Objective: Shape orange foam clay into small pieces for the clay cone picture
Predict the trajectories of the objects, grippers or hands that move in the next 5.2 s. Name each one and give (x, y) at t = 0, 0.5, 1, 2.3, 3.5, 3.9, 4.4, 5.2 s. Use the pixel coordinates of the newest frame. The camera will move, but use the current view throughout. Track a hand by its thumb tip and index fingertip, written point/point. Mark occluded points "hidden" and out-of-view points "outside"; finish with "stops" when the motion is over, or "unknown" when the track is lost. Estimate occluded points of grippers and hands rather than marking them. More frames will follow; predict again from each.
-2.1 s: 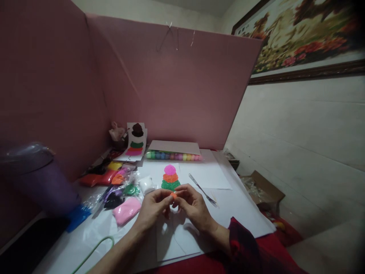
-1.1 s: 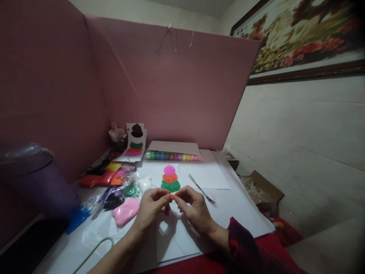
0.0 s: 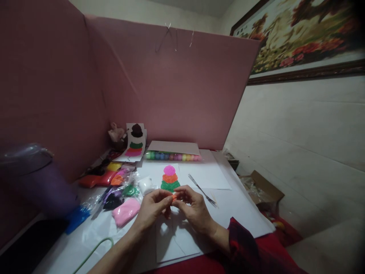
right hand: (174, 202)/(174, 196) (175, 197)/(178, 198) (173, 201)/(174, 194) (173, 201)/(174, 197) (175, 197)/(177, 197) (174, 198)/(176, 193) (175, 201)/(174, 201) (177, 195)/(178, 197)

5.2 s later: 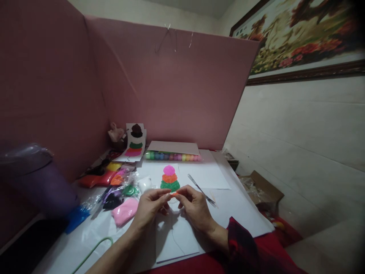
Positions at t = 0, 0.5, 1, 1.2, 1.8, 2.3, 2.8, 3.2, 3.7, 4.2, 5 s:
small lump of orange foam clay: (173, 194) (173, 196) (173, 198) (173, 196) (171, 195) (172, 198) (173, 198) (173, 192) (167, 195) (172, 199) (166, 190)
left hand: (172, 194)/(171, 191) (174, 195)/(174, 198) (174, 196)/(172, 198) (172, 194)/(169, 195) (173, 195)/(171, 197) (172, 195)/(171, 199) (174, 196)/(173, 199) (169, 191)/(168, 189) (173, 195)/(173, 196) (174, 198)/(175, 197) (166, 188)/(166, 189)
right hand: (176, 194)/(177, 197) (173, 202)/(172, 196) (173, 201)/(172, 200) (173, 197)/(176, 197) (172, 201)/(171, 195) (173, 202)/(173, 198) (173, 200)/(171, 200) (176, 190)/(177, 191) (174, 202)/(168, 196) (174, 202)/(172, 196) (183, 186)/(176, 192)

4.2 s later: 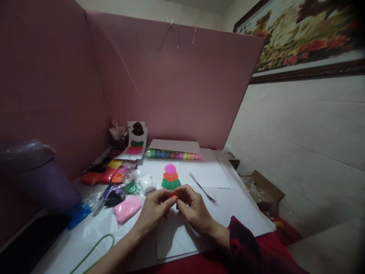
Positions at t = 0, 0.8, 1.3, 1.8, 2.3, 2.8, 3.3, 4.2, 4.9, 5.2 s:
small lump of orange foam clay: (175, 197) (168, 188) (167, 189) (170, 191) (171, 193) (169, 192) (168, 190) (167, 189) (174, 194) (176, 197)
left hand: (176, 197)/(177, 196) (169, 186)/(168, 187) (171, 189)/(170, 183) (173, 193)/(171, 188) (173, 195)/(174, 195) (170, 196)/(176, 196) (170, 190)/(167, 189) (170, 190)/(168, 184) (174, 194)/(174, 191) (174, 191)/(173, 196)
right hand: (177, 200)/(175, 194) (186, 184)/(178, 190) (181, 191)/(181, 189) (179, 192)/(182, 189) (179, 192)/(182, 190) (177, 192)/(181, 192) (180, 192)/(181, 190) (179, 191)/(181, 196) (175, 199)/(179, 200) (174, 203)/(174, 193)

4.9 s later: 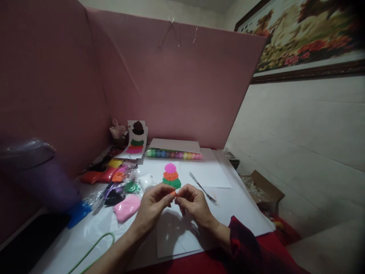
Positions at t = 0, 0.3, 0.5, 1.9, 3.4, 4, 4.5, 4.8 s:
left hand: (174, 193)/(174, 191) (173, 190)/(173, 195) (173, 189)/(173, 194) (169, 190)/(167, 189) (172, 192)/(170, 194) (175, 195)/(173, 196) (174, 193)/(174, 194) (175, 194)/(174, 198)
right hand: (175, 198)/(179, 199) (174, 202)/(174, 192) (174, 201)/(174, 195) (177, 194)/(178, 194) (175, 197)/(176, 198) (173, 202)/(174, 196) (176, 197)/(175, 195) (174, 199)/(175, 198)

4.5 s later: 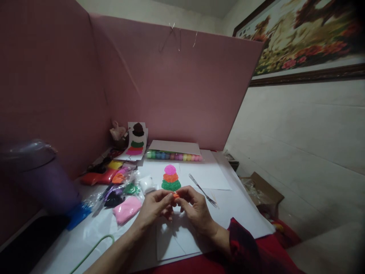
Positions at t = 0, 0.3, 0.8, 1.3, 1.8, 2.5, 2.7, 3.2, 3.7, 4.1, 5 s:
left hand: (175, 195)/(175, 196) (176, 196)/(175, 200) (172, 192)/(172, 189) (177, 195)/(176, 200) (174, 195)/(171, 194) (176, 196)/(175, 198) (175, 193)/(173, 200) (173, 194)/(170, 194) (175, 196)/(174, 190) (175, 194)/(173, 200) (175, 195)/(174, 192)

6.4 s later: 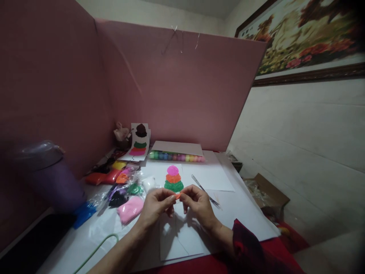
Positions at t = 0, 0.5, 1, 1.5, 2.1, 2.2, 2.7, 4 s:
right hand: (181, 193)/(182, 195) (178, 197)/(177, 199) (177, 201)/(176, 202) (181, 191)/(182, 194) (177, 201)/(175, 201) (177, 202)/(175, 200) (177, 203)/(177, 201) (180, 192)/(181, 196)

